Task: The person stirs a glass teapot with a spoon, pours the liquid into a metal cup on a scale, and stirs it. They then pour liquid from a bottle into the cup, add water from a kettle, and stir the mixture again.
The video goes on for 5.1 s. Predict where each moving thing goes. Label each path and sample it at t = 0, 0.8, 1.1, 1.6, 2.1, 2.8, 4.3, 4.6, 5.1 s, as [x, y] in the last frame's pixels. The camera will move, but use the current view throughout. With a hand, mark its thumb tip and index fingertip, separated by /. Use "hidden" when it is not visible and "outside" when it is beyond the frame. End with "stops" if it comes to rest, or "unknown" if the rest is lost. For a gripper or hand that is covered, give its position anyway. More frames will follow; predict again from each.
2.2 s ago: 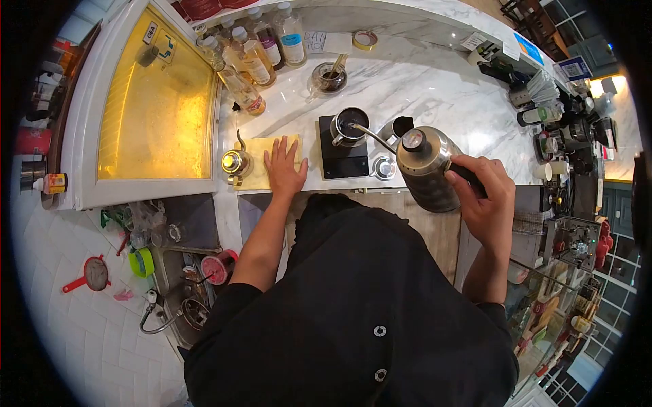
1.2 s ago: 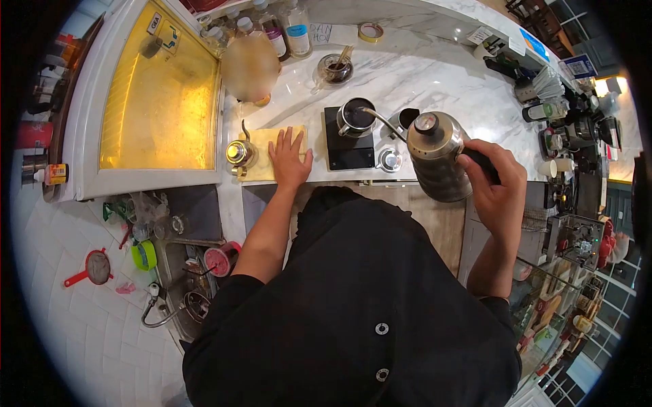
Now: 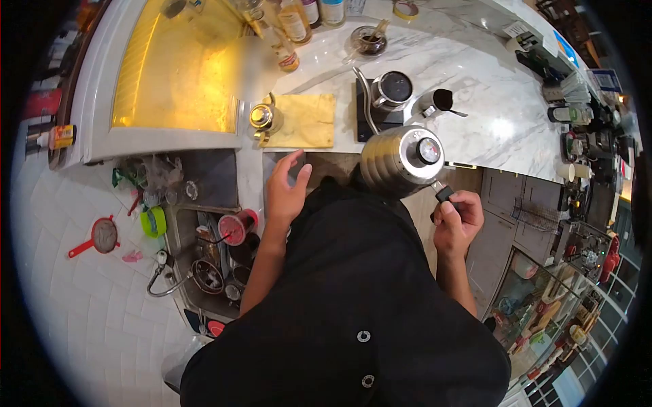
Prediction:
large steel gooseneck kettle: [401, 161] [310, 107] [308, 113] stops
nearly empty glass syrup bottle: [277, 45] [277, 45] [277, 45] [277, 45] [277, 45] [274, 42] [293, 168] [252, 247] [195, 316]
small black and silver bottle pourer: [267, 62] [267, 62] [267, 62] [267, 62] [267, 62] [268, 59] [287, 223] [275, 273] [240, 320]
left hand: [308, 165]/[300, 149] [261, 224]/[248, 199] [263, 224]/[251, 203] [263, 203]/[254, 185] [256, 128]/[252, 120] [267, 61]/[263, 54] [297, 224]/[283, 228] [284, 273]/[272, 279] [242, 320]/[234, 322]
right hand: [445, 201]/[453, 195] [309, 120]/[312, 116] [301, 141]/[303, 136] [309, 150]/[314, 137] [330, 87]/[333, 74] [255, 34]/[268, 11] [308, 181]/[298, 144] [267, 268]/[241, 240] [195, 324]/[179, 313]

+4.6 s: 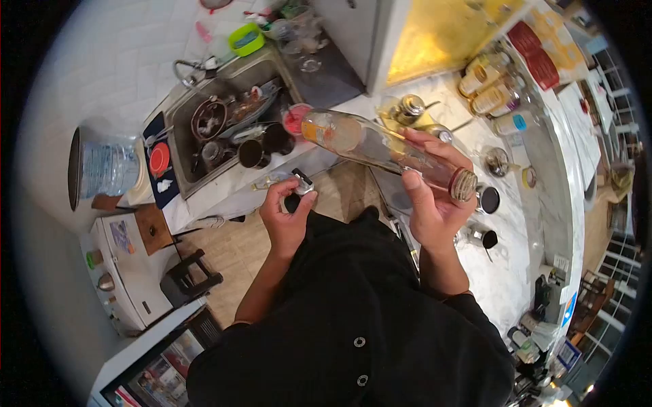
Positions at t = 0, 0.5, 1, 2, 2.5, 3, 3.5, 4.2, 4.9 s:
nearly empty glass syrup bottle: [382, 148] [229, 112] [238, 97] [256, 105] stops
small black and silver bottle pourer: [303, 182] [206, 171] [207, 156] [206, 160] [207, 153] [221, 135] [244, 120] hidden hidden
left hand: [311, 190]/[296, 182] [210, 173]/[202, 166] [211, 160]/[202, 153] [207, 163]/[201, 157] [207, 156]/[204, 149] [221, 138]/[217, 133] [244, 123]/[239, 117] [219, 155]/[216, 147] [208, 171]/[205, 160]
right hand: [399, 172]/[425, 139] [214, 117]/[221, 91] [223, 95]/[226, 81] [245, 99]/[247, 90] [243, 100]/[247, 90] [210, 94]/[235, 65] [211, 111]/[227, 90] [208, 120]/[220, 97] [232, 145]/[245, 119]

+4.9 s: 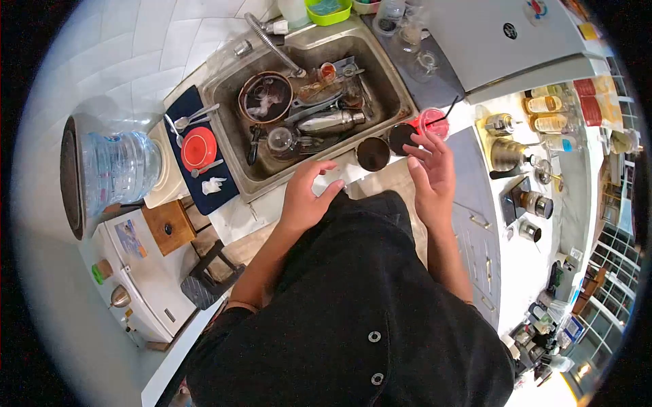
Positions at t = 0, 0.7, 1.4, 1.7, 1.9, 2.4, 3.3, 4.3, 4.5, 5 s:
left hand: [340, 181]/[332, 164] [457, 222]/[456, 205] [506, 198]/[506, 186] [516, 176]/[514, 165] [517, 173]/[513, 161] [524, 167]/[521, 156] [536, 190]/[537, 180] [542, 206]/[544, 201] [543, 206]/[544, 200] [539, 206]/[540, 197]
right hand: [410, 159]/[426, 129] [494, 226]/[507, 209] [535, 212]/[541, 204] [537, 174]/[545, 168] [533, 164]/[541, 158] [544, 179]/[551, 175] [554, 214]/[562, 212] [540, 239]/[539, 240] [536, 244]/[533, 249] [543, 248]/[543, 246]

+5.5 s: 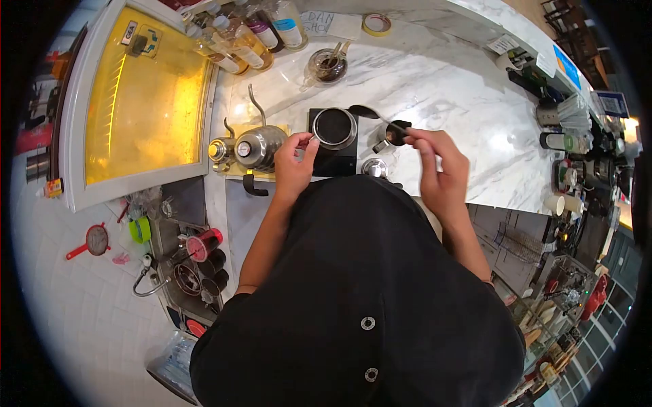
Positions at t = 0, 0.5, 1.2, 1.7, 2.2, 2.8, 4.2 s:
long metal spoon: [381, 118] [345, 129] stops
right hand: [418, 138]/[411, 129] [362, 145]/[356, 136] stops

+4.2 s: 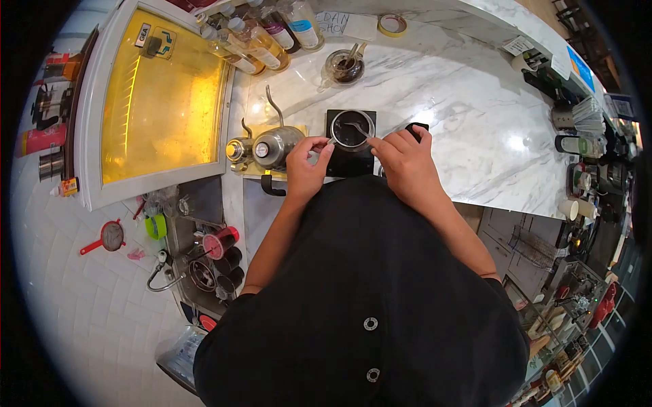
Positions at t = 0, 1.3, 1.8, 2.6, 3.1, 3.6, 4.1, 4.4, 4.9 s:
right hand: [377, 152]/[372, 139] [377, 151]/[371, 140] [378, 157]/[370, 143] [373, 164]/[364, 148] [378, 161]/[366, 146] [380, 155]/[369, 142] [379, 151]/[370, 139] [387, 156]/[377, 140] [391, 156]/[379, 138]

